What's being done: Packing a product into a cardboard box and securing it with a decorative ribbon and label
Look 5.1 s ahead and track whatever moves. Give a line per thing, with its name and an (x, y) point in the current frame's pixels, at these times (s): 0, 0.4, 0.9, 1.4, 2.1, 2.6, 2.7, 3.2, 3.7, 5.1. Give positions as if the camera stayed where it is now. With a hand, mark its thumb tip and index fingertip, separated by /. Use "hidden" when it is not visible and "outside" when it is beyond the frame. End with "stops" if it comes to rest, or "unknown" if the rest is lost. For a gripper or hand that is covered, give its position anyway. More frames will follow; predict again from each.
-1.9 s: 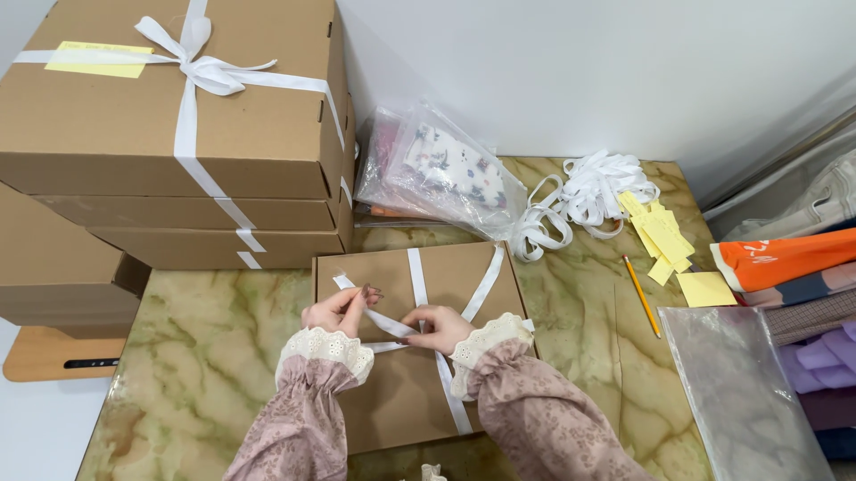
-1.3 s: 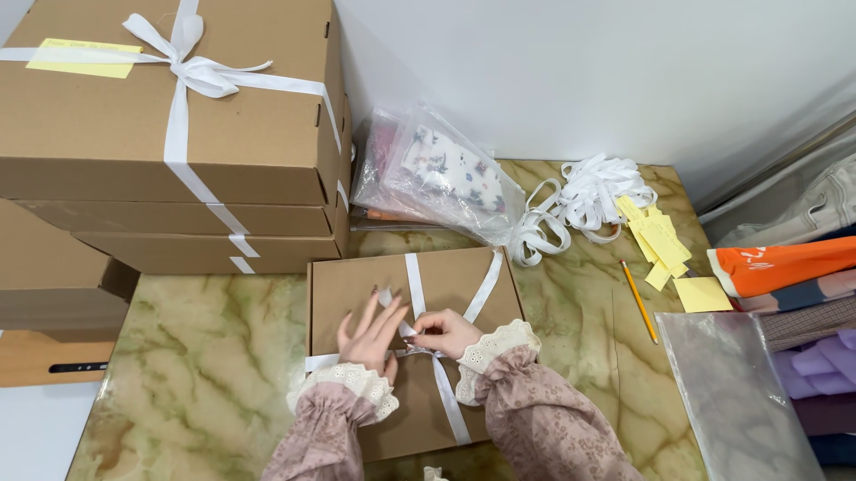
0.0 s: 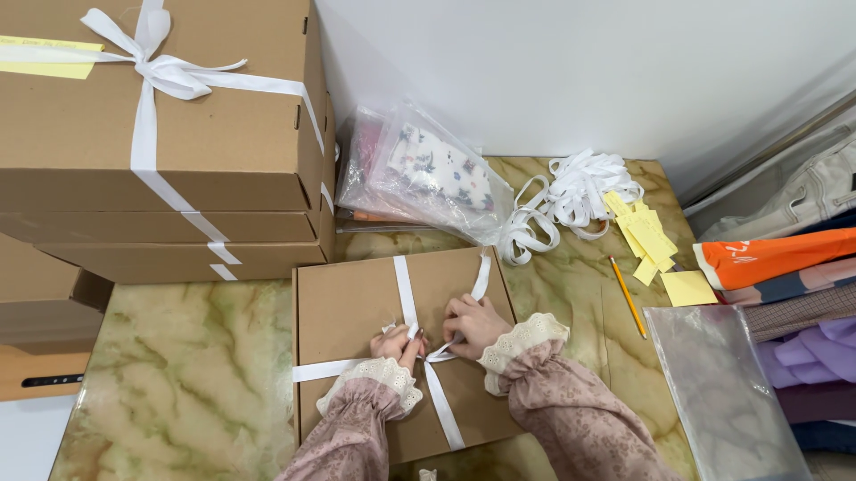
left hand: (422, 333)/(421, 357) (426, 349)/(426, 367) (411, 335)/(420, 355) (412, 330)/(423, 352) (413, 336)/(426, 354) (408, 334)/(420, 346) (403, 332)/(415, 343) (417, 327)/(426, 329) (409, 344)/(408, 342) (410, 348)/(412, 338)
right hand: (451, 350)/(453, 340) (436, 326)/(442, 328) (439, 325)/(437, 345) (424, 347)/(422, 344) (423, 345)/(425, 350) (425, 341)/(424, 348) (428, 339)/(426, 347) (421, 348)/(421, 359) (423, 350)/(422, 342) (424, 340)/(424, 344)

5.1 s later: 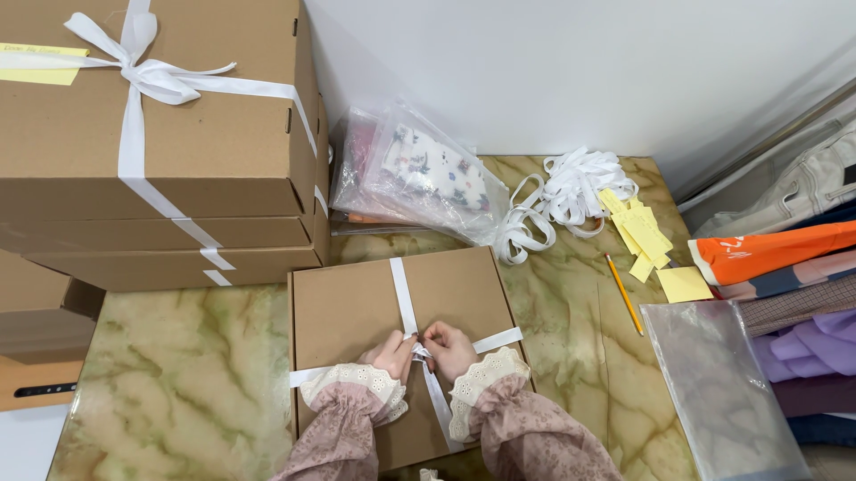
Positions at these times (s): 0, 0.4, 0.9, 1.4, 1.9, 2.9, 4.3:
left hand: (410, 350)/(412, 340) (409, 355)/(410, 359) (413, 358)/(411, 362) (414, 352)/(409, 365) (413, 354)/(411, 364) (392, 345)/(389, 358) (396, 352)/(390, 333)
right hand: (424, 341)/(424, 345) (420, 343)/(422, 346) (417, 337)/(416, 335) (433, 343)/(438, 338) (420, 364)/(430, 356) (448, 358)/(455, 362) (485, 349)/(484, 342)

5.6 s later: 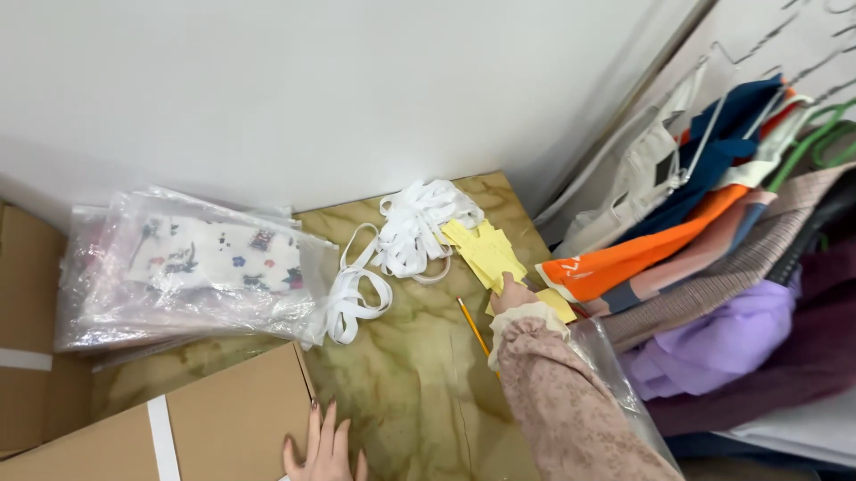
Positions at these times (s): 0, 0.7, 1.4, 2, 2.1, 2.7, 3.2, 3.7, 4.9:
yellow paper label: (499, 261) (502, 254) (391, 405) outside outside (232, 463) (236, 456) (238, 456) (232, 464)
left hand: (360, 452)/(346, 423) (360, 451)/(348, 426) (299, 469)/(314, 464) outside outside outside/(213, 474) outside outside outside
right hand: (494, 293)/(505, 280) (508, 280)/(503, 278) (427, 417)/(417, 405) outside/(261, 467) outside/(245, 450) (253, 468)/(251, 468) (262, 463)/(262, 459) (256, 453)/(261, 451) (273, 465)/(257, 445)

